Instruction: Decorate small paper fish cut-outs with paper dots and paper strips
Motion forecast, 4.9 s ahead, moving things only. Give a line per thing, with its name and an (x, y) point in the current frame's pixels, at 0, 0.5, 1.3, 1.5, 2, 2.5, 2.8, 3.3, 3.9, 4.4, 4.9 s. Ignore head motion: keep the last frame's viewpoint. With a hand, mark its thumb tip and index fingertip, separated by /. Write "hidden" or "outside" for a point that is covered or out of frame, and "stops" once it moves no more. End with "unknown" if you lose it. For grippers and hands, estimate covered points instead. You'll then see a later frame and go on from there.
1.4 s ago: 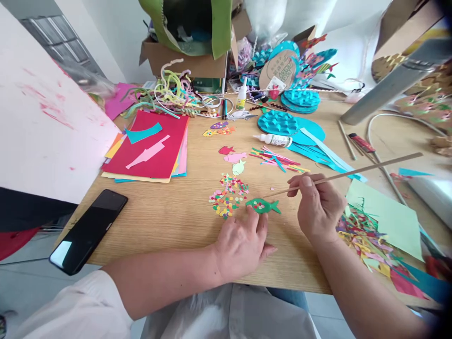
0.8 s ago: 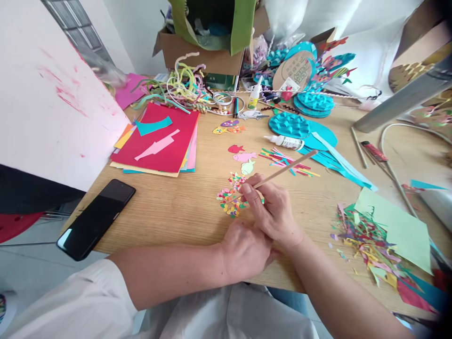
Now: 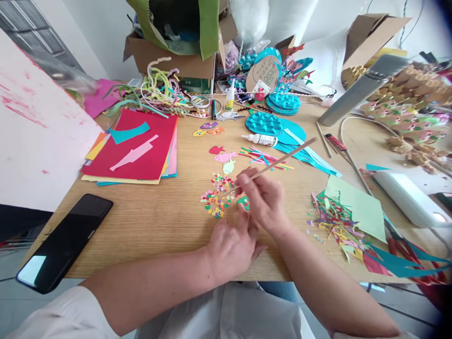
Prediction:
thin wooden stick: (273, 165) (316, 171) (295, 174) (295, 175) (291, 175) stops
right hand: (240, 178)/(236, 188) (288, 174)/(278, 186) (275, 180)/(274, 196) (274, 180)/(277, 196) (274, 181)/(277, 197) (272, 181)/(276, 197) (271, 181)/(276, 198) (273, 180)/(277, 196) (272, 180)/(274, 195) stops

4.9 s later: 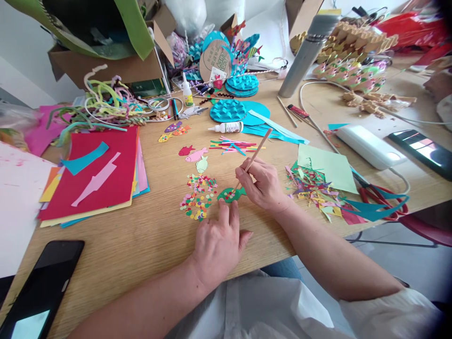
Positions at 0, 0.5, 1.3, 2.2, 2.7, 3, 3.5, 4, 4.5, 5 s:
thin wooden stick: (253, 159) (267, 154) (235, 181) (257, 156) (256, 157) (254, 158) stops
right hand: (239, 170)/(244, 183) (244, 165)/(241, 177) (215, 196)/(216, 206) (243, 171)/(246, 185) (241, 172)/(245, 185) stops

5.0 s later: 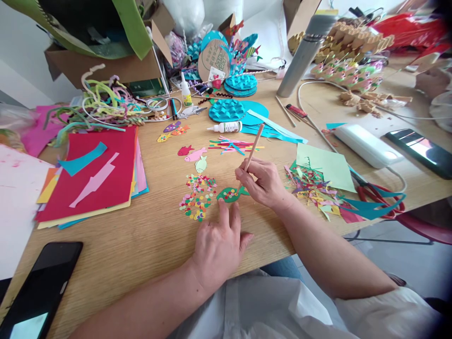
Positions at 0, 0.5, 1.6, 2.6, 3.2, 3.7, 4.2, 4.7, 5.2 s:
thin wooden stick: (251, 154) (257, 150) (281, 146) (239, 147) (242, 153) (244, 153) (234, 167) (241, 158) (251, 147)
left hand: (245, 231)/(235, 203) (245, 231)/(234, 203) (240, 215)/(228, 204) (292, 321)/(257, 279) (284, 299)/(251, 273) (279, 290)/(250, 272) (280, 293)/(249, 271) (279, 291)/(250, 272) (274, 280)/(247, 265)
right hand: (237, 170)/(243, 184) (240, 167)/(245, 181) (261, 151)/(253, 166) (207, 169)/(211, 181) (221, 166)/(221, 181) (223, 165)/(222, 182) (209, 188)/(206, 201) (214, 176)/(213, 188) (231, 160)/(227, 177)

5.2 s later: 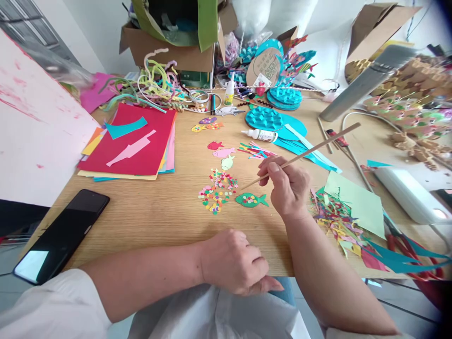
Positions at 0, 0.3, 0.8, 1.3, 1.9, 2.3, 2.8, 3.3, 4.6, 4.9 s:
thin wooden stick: (297, 157) (289, 161) (279, 162) (283, 159) (266, 170) (274, 168) (278, 164) (294, 171) (298, 197) (302, 194)
left hand: (281, 291)/(253, 269) (274, 263)/(257, 241) (270, 254)/(254, 232) (269, 250)/(254, 228) (280, 292)/(259, 264) (281, 292)/(259, 266) (270, 253)/(255, 229) (272, 261)/(263, 232) (276, 274)/(260, 255) (282, 302)/(259, 273)
right hand: (271, 164)/(260, 179) (264, 168)/(253, 182) (257, 169)/(250, 184) (260, 167)/(252, 179) (238, 183)/(235, 198) (243, 177)/(239, 191) (254, 171)/(247, 184) (266, 177)/(258, 189) (268, 191)/(254, 198) (267, 192)/(252, 201)

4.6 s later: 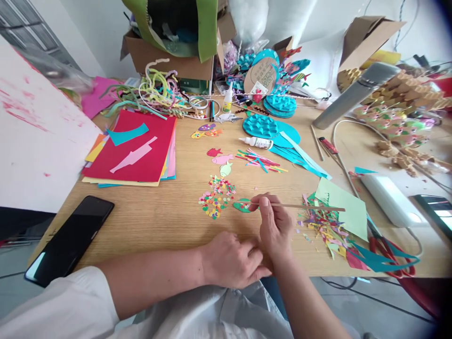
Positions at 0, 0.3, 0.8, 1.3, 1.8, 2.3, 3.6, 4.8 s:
thin wooden stick: (290, 206) (292, 204) (254, 175) (283, 166) (262, 180) (248, 189) (300, 188) (314, 189)
left hand: (269, 275)/(256, 257) (274, 300)/(254, 274) (273, 293)/(252, 272) (261, 252)/(251, 240) (259, 247)/(248, 232) (258, 247)/(249, 231) (255, 242)/(250, 227) (255, 241)/(249, 229)
right hand: (262, 200)/(251, 206) (262, 201)/(249, 209) (229, 182)/(225, 194) (259, 169)/(249, 182) (239, 188)/(234, 200) (230, 195)/(230, 208) (276, 188)/(269, 200) (298, 183)/(280, 193)

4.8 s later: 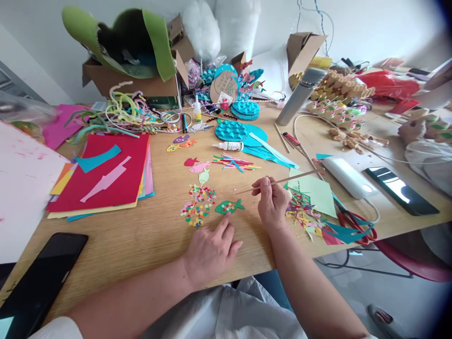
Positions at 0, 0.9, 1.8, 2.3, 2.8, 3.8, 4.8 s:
thin wooden stick: (278, 182) (256, 208) (259, 203) (254, 196) (244, 184) (241, 163) (225, 169)
green paper fish: (228, 207) (228, 207) (227, 200) (213, 191) (210, 189) (180, 173) (181, 180)
left hand: (239, 242)/(233, 231) (229, 226)/(223, 227) (216, 210)/(216, 199) (203, 193)/(200, 177) (202, 194)/(202, 180) (171, 180)/(173, 172) (172, 183)/(172, 176)
right hand: (264, 179)/(253, 190) (246, 203)/(238, 197) (246, 200)/(240, 197) (229, 193)/(226, 186) (223, 184)/(222, 180) (233, 161)/(226, 176) (224, 178)/(217, 179)

